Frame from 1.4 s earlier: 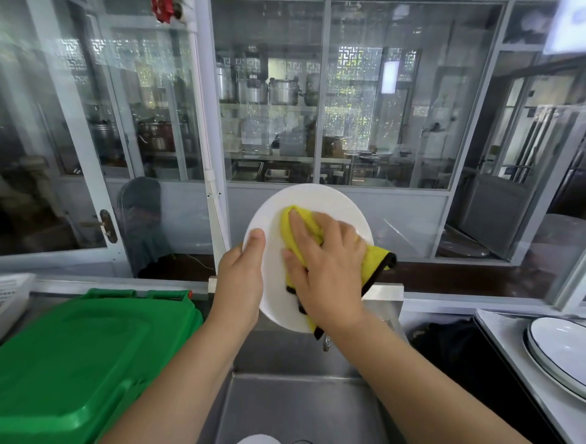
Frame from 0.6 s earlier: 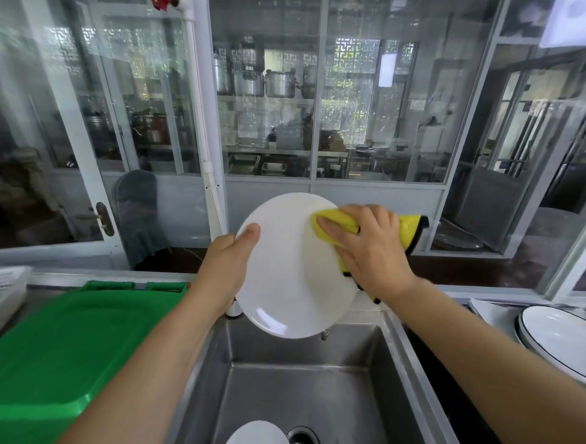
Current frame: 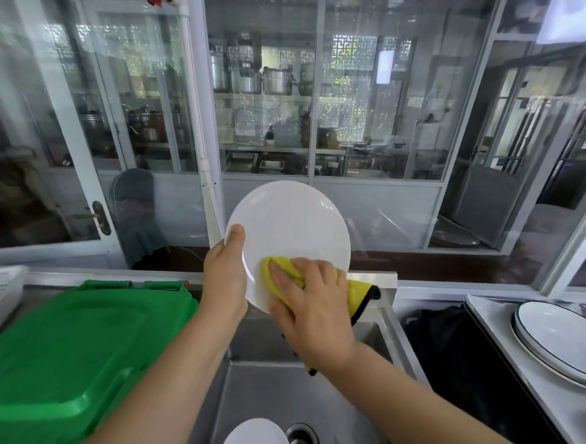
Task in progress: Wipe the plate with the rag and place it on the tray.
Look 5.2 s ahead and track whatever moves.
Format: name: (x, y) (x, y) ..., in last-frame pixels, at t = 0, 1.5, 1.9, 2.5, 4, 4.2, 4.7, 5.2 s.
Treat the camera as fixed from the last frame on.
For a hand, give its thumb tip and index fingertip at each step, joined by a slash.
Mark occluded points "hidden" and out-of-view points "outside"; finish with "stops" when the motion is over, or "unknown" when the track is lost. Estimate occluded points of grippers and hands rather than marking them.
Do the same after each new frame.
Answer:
white plate: (287, 249) (300, 298) (301, 290) (304, 263) (296, 272) (302, 282) (308, 240) (308, 284)
yellow rag with black trim: (316, 293) (356, 267) (348, 266) (325, 278) (345, 251) (323, 243) (361, 257) (352, 253)
left hand: (237, 223)/(252, 231) (299, 290)/(295, 281) (302, 274)/(296, 268) (277, 235)/(282, 243) (276, 245)/(279, 252) (306, 250)/(301, 269) (296, 246)/(300, 235) (301, 250)/(305, 242)
right hand: (273, 298)/(274, 264) (330, 255)/(333, 230) (336, 242)/(335, 217) (295, 269)/(294, 248) (320, 237)/(320, 216) (296, 224)/(296, 203) (361, 218)/(363, 214) (327, 226)/(330, 204)

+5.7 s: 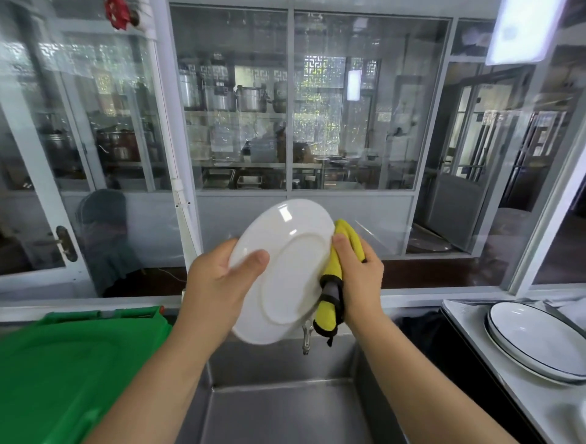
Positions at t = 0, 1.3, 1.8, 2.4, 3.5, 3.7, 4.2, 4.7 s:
white plate: (282, 272) (251, 265) (244, 281) (272, 313) outside outside outside outside
yellow rag with black trim: (337, 276) (305, 313) (258, 343) (263, 350) outside outside outside outside
left hand: (264, 252)/(267, 242) (198, 248)/(205, 245) (179, 268)/(185, 261) (218, 287)/(220, 285) outside outside outside outside
right hand: (334, 237)/(332, 236) (274, 302)/(280, 273) (236, 336)/(234, 311) (237, 343)/(238, 320) outside outside outside outside

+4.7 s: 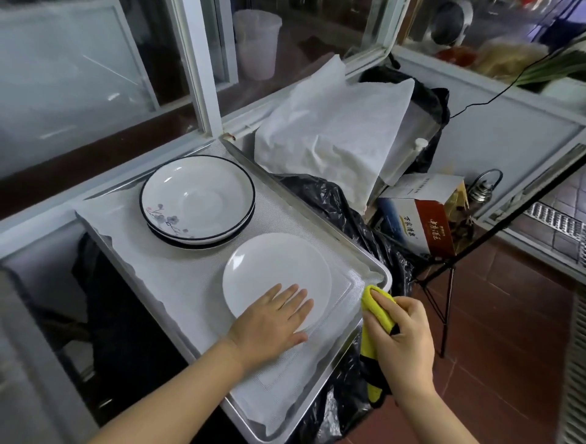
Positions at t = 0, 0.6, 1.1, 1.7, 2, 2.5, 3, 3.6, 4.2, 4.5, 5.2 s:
yellow rag with black trim: (377, 334) (304, 267) (271, 292) (57, 410) outside outside outside outside outside hidden hidden
left hand: (308, 332)/(305, 306) (256, 354)/(236, 305) (252, 351)/(214, 300) outside outside outside outside outside unknown
right hand: (363, 313)/(370, 291) (279, 257)/(280, 236) (247, 309)/(228, 293) (32, 435)/(1, 404) outside outside outside outside outside unknown

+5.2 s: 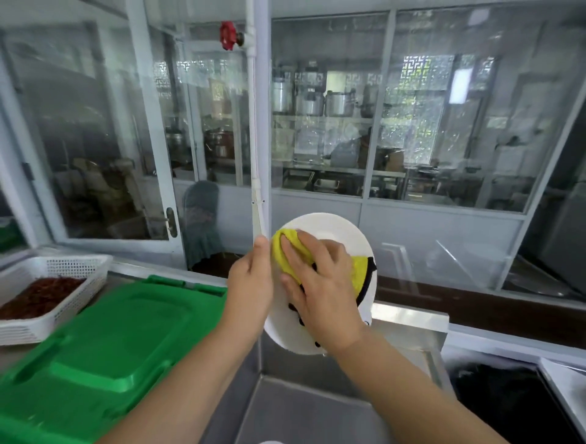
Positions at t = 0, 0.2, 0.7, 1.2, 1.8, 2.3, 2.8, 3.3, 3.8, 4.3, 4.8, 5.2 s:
white plate: (320, 283) (313, 284) (305, 280) (294, 269) (308, 276) (316, 292) (326, 291) (329, 308) (329, 291) (326, 299) (316, 283) (318, 276)
yellow rag with black trim: (319, 272) (307, 267) (314, 268) (350, 276) (320, 236) (346, 256) (347, 256) (360, 274) (353, 261) (358, 271) (359, 262) (367, 269)
left hand: (258, 236)/(277, 270) (255, 235)/(277, 263) (253, 243)/(271, 260) (244, 232)/(261, 252) (259, 240)/(274, 262) (284, 262)/(289, 268) (291, 251)/(296, 269) (304, 264)/(304, 278) (291, 253)/(294, 275) (295, 251)/(302, 273) (271, 247)/(289, 267) (270, 248)/(285, 261)
right hand: (285, 267)/(285, 238) (273, 259)/(269, 234) (289, 252)/(294, 227) (325, 260)/(328, 236) (300, 214)/(311, 189) (324, 236)/(328, 212) (330, 230)/(340, 202) (339, 249)/(345, 227) (337, 233)/(348, 204) (338, 246)/(346, 222) (344, 238)/(354, 212) (340, 245)/(357, 221)

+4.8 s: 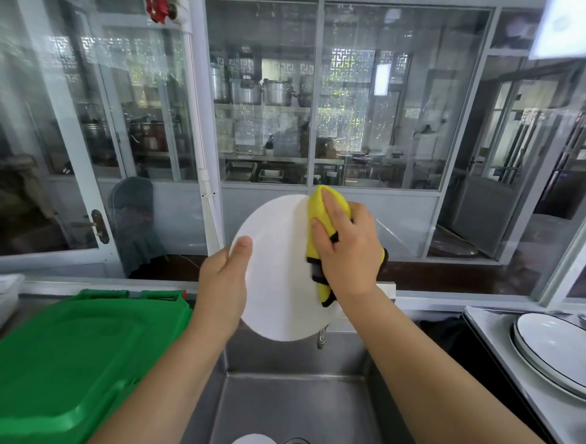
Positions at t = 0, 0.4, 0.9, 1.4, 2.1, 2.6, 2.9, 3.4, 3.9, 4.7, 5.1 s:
white plate: (289, 267) (290, 261) (282, 262) (282, 265) (283, 263) (291, 302) (288, 303) (291, 302) (302, 284) stops
yellow rag with black trim: (331, 242) (338, 248) (316, 296) (349, 265) (339, 294) (340, 311) (357, 278) (330, 273) (362, 282) (349, 261) (357, 282)
left hand: (243, 236)/(264, 255) (241, 237)/(259, 249) (231, 231)/(256, 246) (231, 231)/(254, 246) (230, 233)/(241, 248) (282, 314)/(287, 302) (288, 300)/(280, 292) (299, 287)/(294, 287) (297, 304)/(296, 271) (298, 267)/(294, 270) (296, 278)/(290, 260)
right hand: (316, 219)/(321, 193) (310, 227)/(324, 203) (286, 294)/(279, 268) (320, 249)/(323, 225) (317, 303)/(298, 284) (312, 313)/(298, 291) (326, 273)/(342, 237) (318, 252)/(319, 226) (357, 244)/(359, 240) (340, 223)/(339, 222) (352, 241)/(351, 246)

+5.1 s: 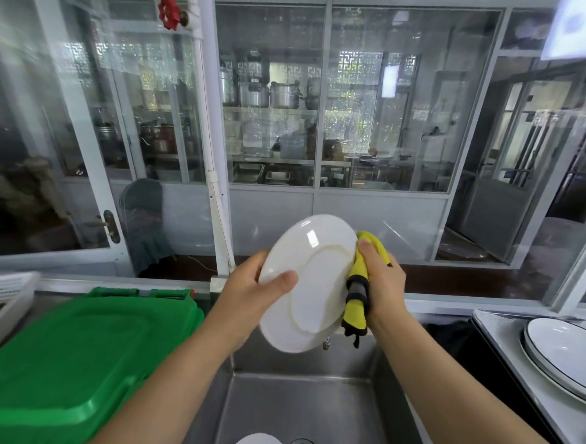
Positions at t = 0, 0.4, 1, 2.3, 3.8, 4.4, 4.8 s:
white plate: (308, 283) (305, 304) (285, 274) (264, 278) (240, 283) (327, 326) (539, 404)
yellow rag with black trim: (363, 282) (329, 267) (347, 274) (302, 275) (250, 342) (395, 325) (571, 361)
left hand: (303, 276)/(297, 259) (304, 278)/(308, 274) (259, 254)/(263, 247) (237, 253)/(243, 248) (201, 268)/(207, 264) (305, 294)/(311, 287) (532, 370)/(530, 360)
right hand: (359, 241)/(357, 246) (311, 238)/(309, 219) (328, 246)/(338, 227) (275, 262)/(275, 242) (226, 334)/(228, 310) (385, 290)/(392, 269) (547, 330)/(543, 310)

